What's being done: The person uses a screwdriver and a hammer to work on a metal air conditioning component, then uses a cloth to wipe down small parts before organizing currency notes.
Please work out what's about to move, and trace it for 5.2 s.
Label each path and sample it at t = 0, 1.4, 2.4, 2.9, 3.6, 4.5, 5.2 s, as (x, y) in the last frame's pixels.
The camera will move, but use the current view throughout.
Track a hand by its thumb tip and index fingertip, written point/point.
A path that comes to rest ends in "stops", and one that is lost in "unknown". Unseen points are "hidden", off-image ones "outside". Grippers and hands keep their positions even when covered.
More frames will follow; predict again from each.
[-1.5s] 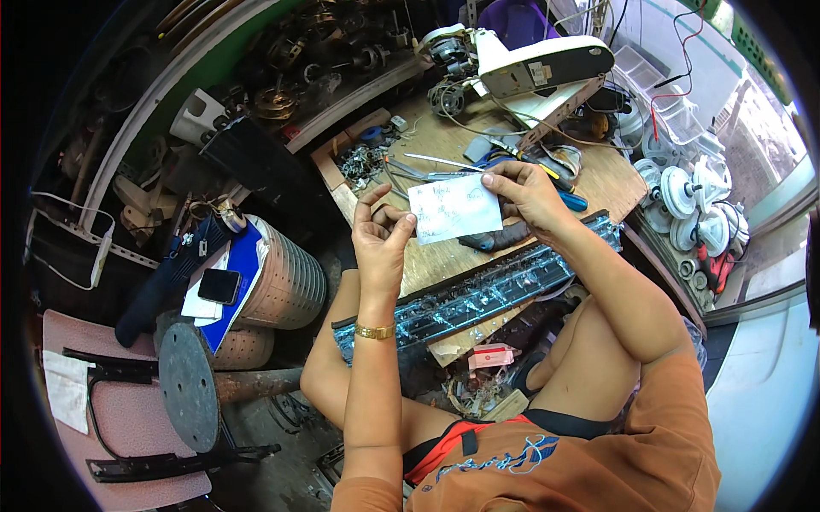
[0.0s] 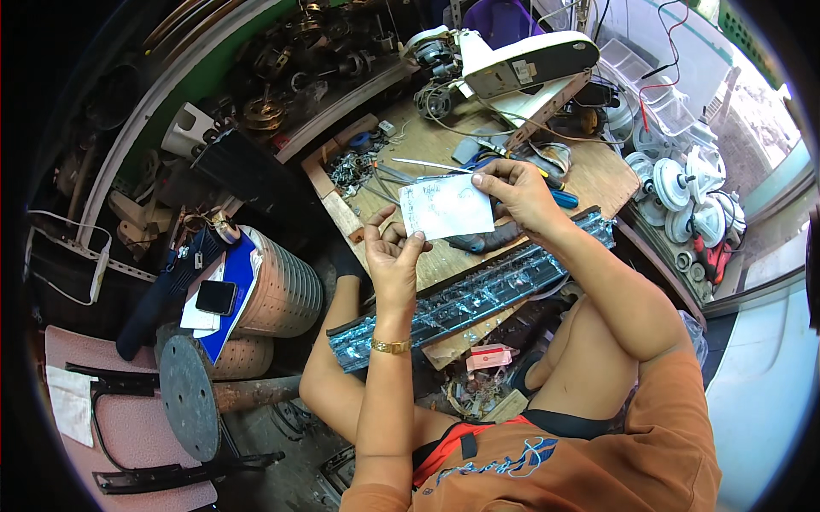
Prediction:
white paper slip: (446, 207) (442, 210) (406, 214) stops
left hand: (419, 232)/(394, 208) (415, 238)/(400, 218) (399, 226)/(377, 210) (545, 371)/(587, 288) (199, 367)/(211, 279) unknown
right hand: (471, 179)/(471, 185) (468, 181)/(467, 183) (479, 179)/(472, 171) (485, 203)/(478, 194) (487, 235)/(481, 221) (491, 224)/(486, 211) (490, 208)/(482, 194)

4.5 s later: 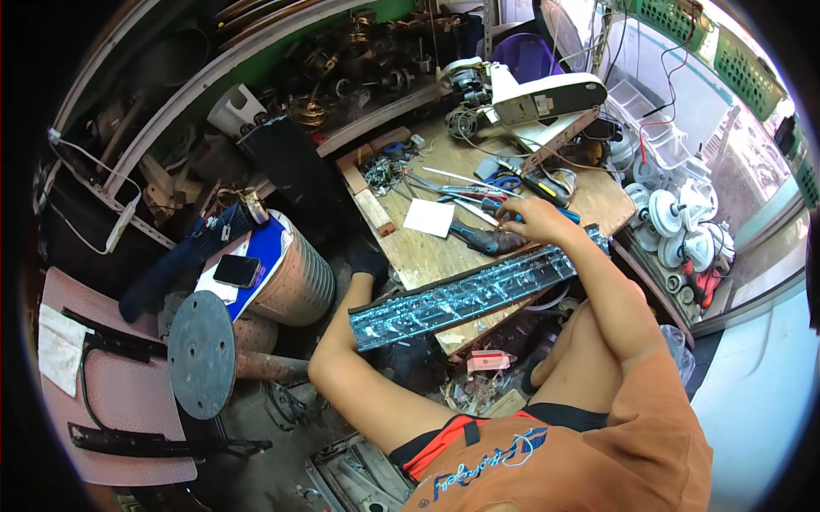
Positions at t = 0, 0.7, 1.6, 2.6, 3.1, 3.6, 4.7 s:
yellow banknote: hidden (182, 483) (251, 404) (442, 260) (476, 229) (503, 182) (648, 68)
green plastic basket: (669, 18) (669, 18) (669, 18) (669, 18) (669, 18) (669, 18) (749, 68)
left hand: outside/(125, 494) (144, 469)/(147, 462) (162, 509)/(149, 478) (425, 231)/(436, 233) (396, 194)/(424, 199) (487, 187)/(488, 200) (645, 58)/(641, 58)
right hand: (507, 229)/(503, 218) (507, 215)/(502, 203) (520, 212)/(515, 199) (461, 271)/(444, 235) (520, 196)/(510, 201) (504, 203)/(492, 207) unknown

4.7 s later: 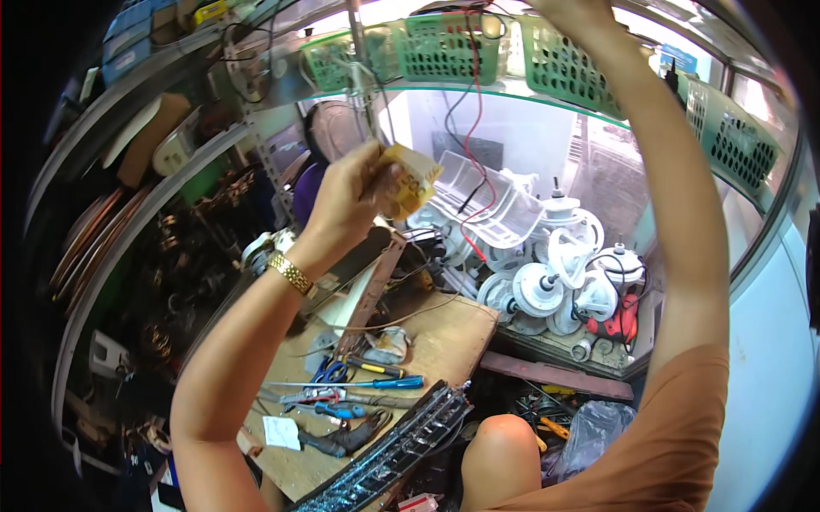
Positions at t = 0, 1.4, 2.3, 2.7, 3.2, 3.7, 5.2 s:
yellow banknote: (407, 179) (584, 155) (532, 97) (523, 155) (527, 263) (522, 291) (448, 338)
blue-purple banknotes: hidden hidden (533, 129) (534, 208) (393, 369) hidden hidden
green plastic basket: (570, 67) (609, 79) (599, 75) (609, 107) stops
left hand: (396, 169)/(393, 170) (587, 154)/(579, 143) (529, 94)/(527, 87) (512, 142)/(507, 140) (380, 326)/(384, 324) (264, 494)/(259, 487) outside/(344, 508)
right hand: outside (616, 49)/(626, 31) (609, 54)/(621, 42) (556, 99)/(572, 80) (519, 275)/(519, 260) (523, 300)/(526, 286) (449, 331)/(463, 316)

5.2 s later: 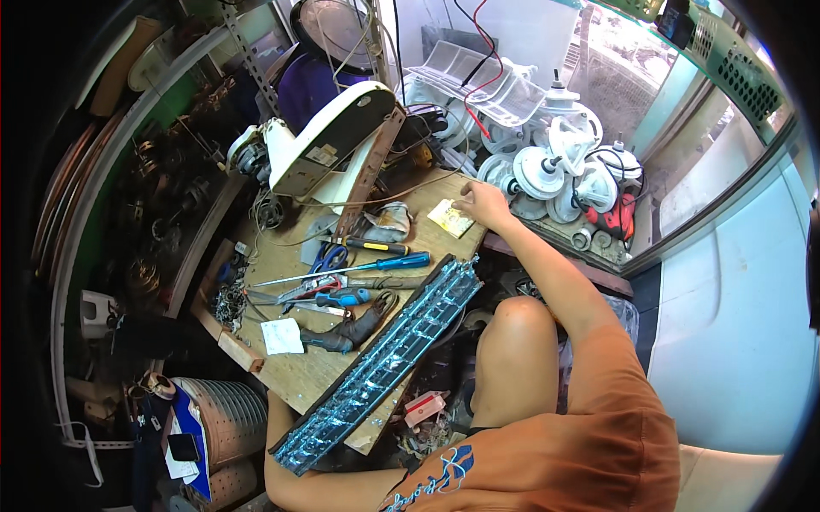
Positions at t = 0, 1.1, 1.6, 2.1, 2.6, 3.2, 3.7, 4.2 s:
yellow banknote: (451, 218) (539, 159) (497, 164) outside outside outside hidden hidden
green plastic basket: (630, 8) (630, 8) (630, 8) outside outside outside outside (626, 1)
left hand: (373, 424)/(356, 414) (288, 414)/(254, 406) (254, 371)/(172, 333) outside outside (601, 24)/outside (556, 48)/(542, 7) (383, 387)/(374, 369)
right hand: (452, 210)/(466, 195) (544, 162)/(543, 155) (526, 162)/(528, 161) unknown

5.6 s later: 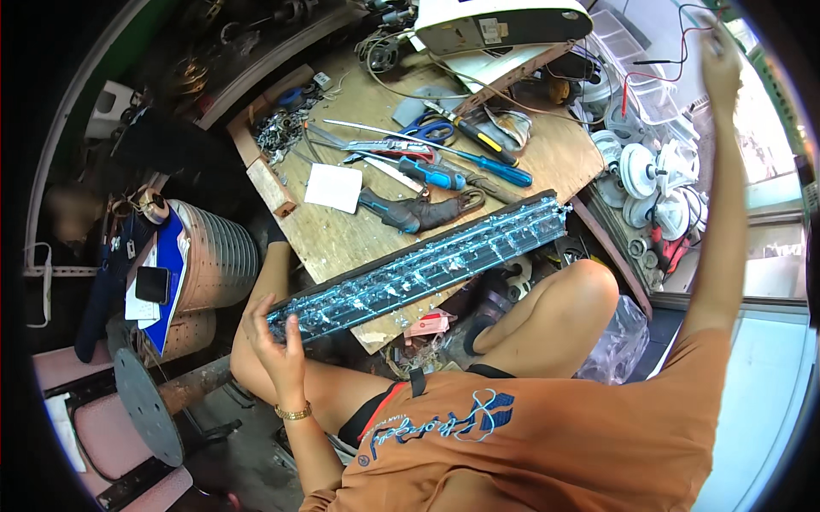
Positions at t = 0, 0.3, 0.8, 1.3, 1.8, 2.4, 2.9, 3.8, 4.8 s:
white paper slip: (333, 187) (333, 187) (333, 187) (320, 196) (291, 336) (202, 347) hidden hidden hidden
long blue metal air conditioner component: (420, 269) (401, 279) (368, 264) (368, 259) (368, 259) (367, 257) (361, 245) (366, 242) (358, 250)
left hand: (301, 312)/(281, 293) (282, 307)/(253, 294) (251, 258)/(252, 248) (247, 280)/(212, 272) (262, 324)/(266, 304) (202, 349)/(199, 340) (277, 273)/(272, 257) (330, 266)/(295, 253) (328, 240)/(326, 228)

